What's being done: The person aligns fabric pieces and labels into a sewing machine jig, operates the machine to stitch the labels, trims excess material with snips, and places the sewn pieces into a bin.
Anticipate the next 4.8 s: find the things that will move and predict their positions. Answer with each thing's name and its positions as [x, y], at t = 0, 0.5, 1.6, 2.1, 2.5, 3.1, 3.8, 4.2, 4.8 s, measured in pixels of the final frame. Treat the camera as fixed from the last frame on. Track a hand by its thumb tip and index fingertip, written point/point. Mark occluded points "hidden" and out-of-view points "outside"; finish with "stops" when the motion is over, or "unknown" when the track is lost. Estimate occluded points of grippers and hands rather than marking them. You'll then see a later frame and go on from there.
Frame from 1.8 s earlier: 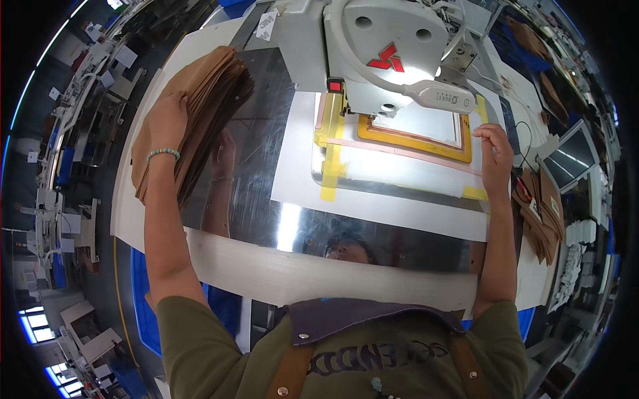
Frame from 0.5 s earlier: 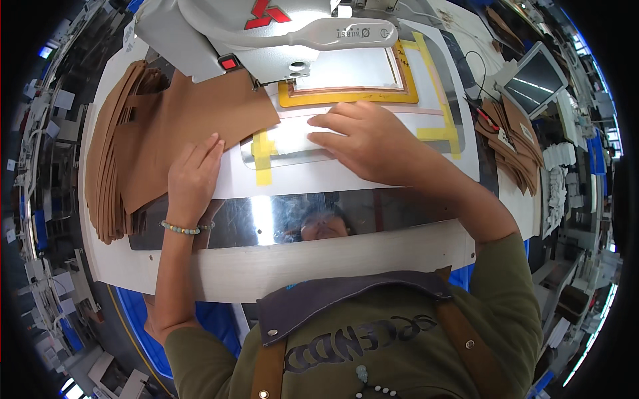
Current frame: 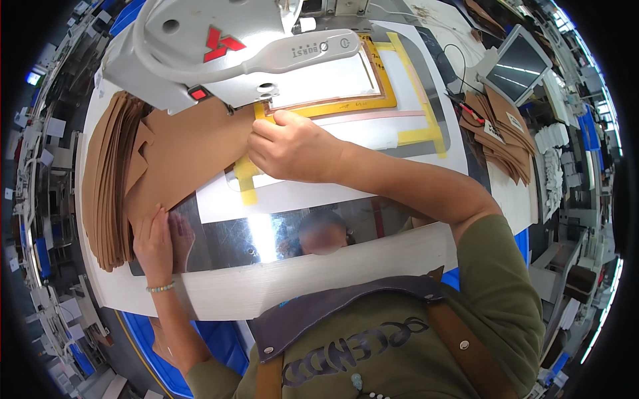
large brown fabric panel: [193, 148] [286, 103] [324, 83] [322, 82] [322, 83] [314, 83] [322, 88] stops
brown pocket piece with white label: [509, 120] [509, 120] [509, 120] [509, 120] [509, 120] [509, 120] [509, 120] [500, 114] [490, 108]
left hand: [163, 217]/[160, 210] [194, 169]/[201, 149] [237, 159]/[236, 131] [234, 157]/[233, 127] [232, 155]/[230, 129] [234, 156]/[231, 133] [213, 156]/[214, 139] unknown
right hand: [268, 150]/[273, 151] [375, 132]/[379, 134] [404, 123]/[412, 91] [417, 108]/[411, 100] [418, 128]/[415, 108] [419, 128]/[414, 107] [412, 127]/[410, 109] [493, 98]/[494, 87] [498, 107]/[502, 110]

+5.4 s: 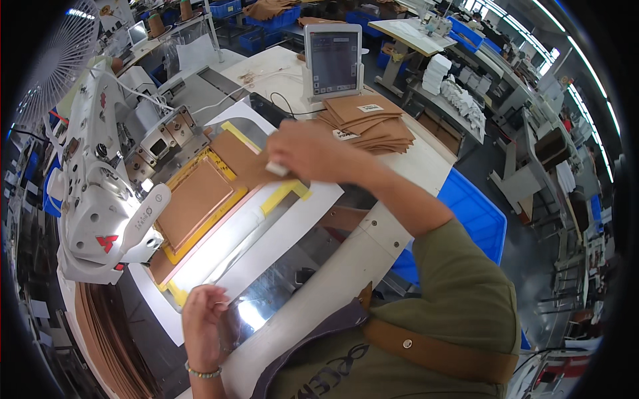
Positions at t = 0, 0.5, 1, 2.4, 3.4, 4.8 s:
brown pocket piece with white label: [268, 168] [256, 195] [184, 211] [196, 199] [194, 193] [219, 234]
left hand: [196, 293]/[212, 292] [182, 303]/[191, 300] [158, 260]/[155, 247] [159, 232]/[159, 216] [152, 242]/[151, 229] [187, 274]/[187, 257]
right hand: [278, 160]/[280, 157] [259, 187]/[256, 186] [190, 193]/[187, 194] [188, 237]/[178, 245] [188, 232]/[179, 240] [225, 214]/[212, 213]

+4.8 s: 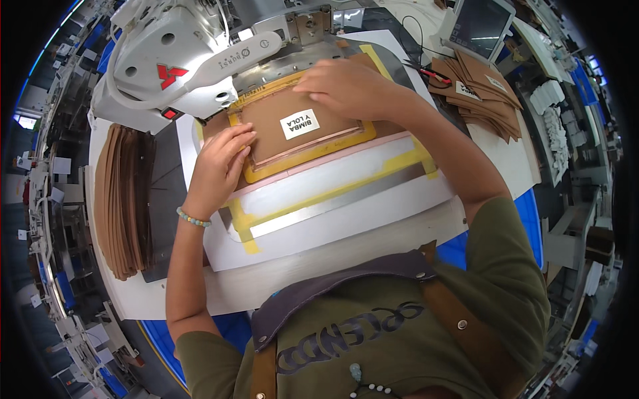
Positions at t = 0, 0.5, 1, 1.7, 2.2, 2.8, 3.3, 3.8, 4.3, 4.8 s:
brown pocket piece with white label: [300, 122] [298, 120] [298, 121] [292, 122] [290, 122] [271, 126] [253, 134] [239, 139] [233, 138] [224, 130]
left hand: [243, 151]/[251, 133] [268, 150]/[273, 122] [273, 145]/[272, 117] [276, 140]/[269, 117] [302, 129]/[300, 108] [299, 124]/[301, 103] [265, 140]/[269, 119] [272, 176]/[279, 148] [263, 172]/[274, 151] [257, 157]/[264, 139]
right hand: [315, 105]/[299, 98] [347, 103]/[332, 92] [351, 99]/[332, 88] [347, 100]/[328, 91] [336, 104]/[329, 99] [361, 100]/[345, 96] [359, 114]/[341, 109] [302, 131]/[276, 125] [317, 120]/[288, 116] [335, 97]/[318, 91]

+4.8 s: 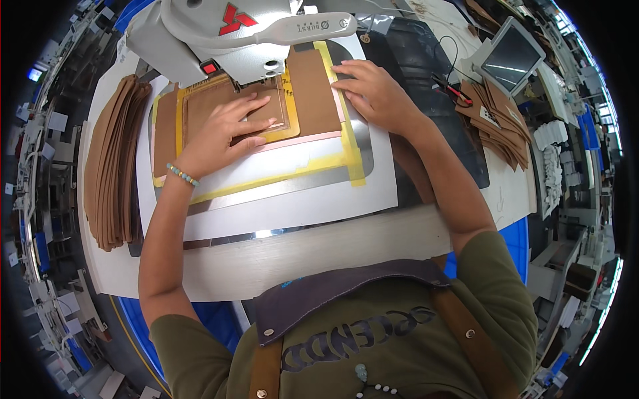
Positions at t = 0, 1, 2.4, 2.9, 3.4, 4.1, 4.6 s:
large brown fabric panel: [242, 108] [242, 108] [324, 68] [245, 90] [142, 296] [165, 315] [159, 308]
brown pocket piece with white label: [232, 108] [235, 88] [235, 88] [241, 91] [149, 306] hidden hidden
left hand: [261, 141]/[272, 124] [188, 106]/[192, 94] [228, 99]/[218, 96] [157, 115]/[148, 132] [152, 364]/[132, 359] [168, 314]/[153, 315] [158, 201]/[159, 186]
right hand: [352, 94]/[336, 85] [345, 94]/[333, 86] [309, 133]/[301, 124] [318, 129]/[314, 120] [325, 114]/[312, 102] [327, 123]/[313, 108] [343, 143]/[327, 128]

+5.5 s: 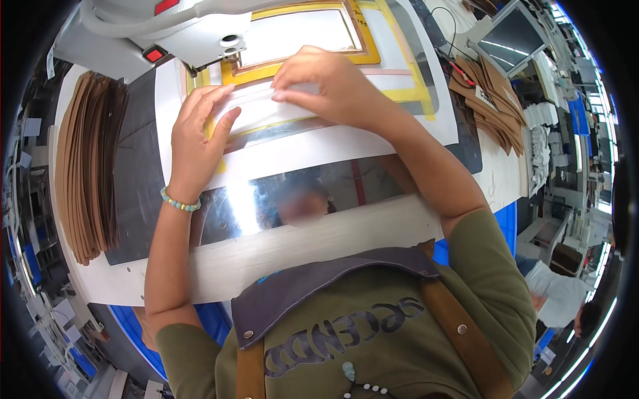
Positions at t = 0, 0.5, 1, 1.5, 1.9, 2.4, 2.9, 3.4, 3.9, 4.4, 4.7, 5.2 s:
translucent plastic strip: [285, 108] [319, 104] [412, 57] [278, 52] [278, 55] [290, 51] [292, 52] [293, 52] [295, 52] [301, 46] [294, 46] [294, 46]
left hand: [236, 112]/[233, 94] [262, 129]/[256, 98] [272, 116]/[264, 97] [235, 121]/[226, 92] [238, 120]/[226, 87] [236, 118]/[226, 84] [231, 117]/[224, 83] [235, 115]/[224, 84] [236, 115]/[225, 86] [248, 113]/[235, 87] [200, 117]/[186, 87] [64, 164]/[62, 157]
right hand: [279, 98]/[284, 89] [365, 120]/[367, 115] [426, 35]/[417, 36] [305, 45]/[296, 48] [268, 63]/[265, 56] [308, 53]/[303, 46] [342, 43]/[330, 42] [344, 50]/[341, 46] [339, 20]/[341, 24] [275, 56]/[270, 60] [364, 32]/[352, 31] [380, 52]/[346, 24]

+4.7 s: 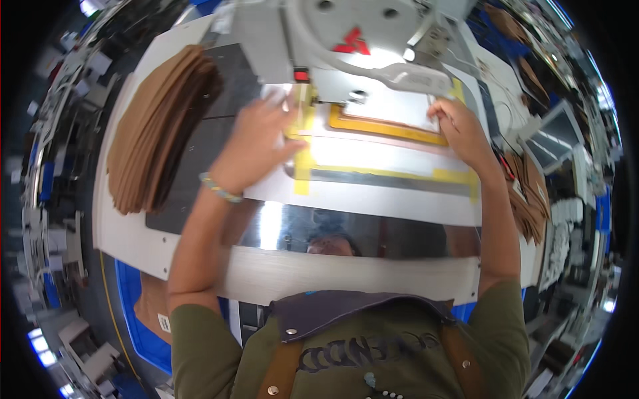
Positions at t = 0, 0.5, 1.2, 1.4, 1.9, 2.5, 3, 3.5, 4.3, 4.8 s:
second large brown fabric panel: hidden [141, 104] [149, 83] [136, 64] [224, 134] [236, 138] [261, 128] [255, 128] [236, 128] [380, 110]
left hand: [293, 139]/[289, 107] [134, 113]/[134, 107] [128, 103]/[126, 102] [117, 91]/[115, 88] [231, 177]/[234, 163] [171, 212]/[172, 200] [169, 192]/[174, 173] [170, 190]/[172, 180] [147, 198]/[149, 189] [260, 139]/[271, 126]
right hand: [442, 116]/[433, 111] [449, 136]/[430, 105] [437, 125]/[435, 124] [456, 117]/[449, 108] [350, 166]/[343, 158] [309, 154]/[313, 155] [340, 151]/[346, 153] [343, 151]/[347, 150] [310, 152]/[312, 152] [451, 159]/[453, 161]

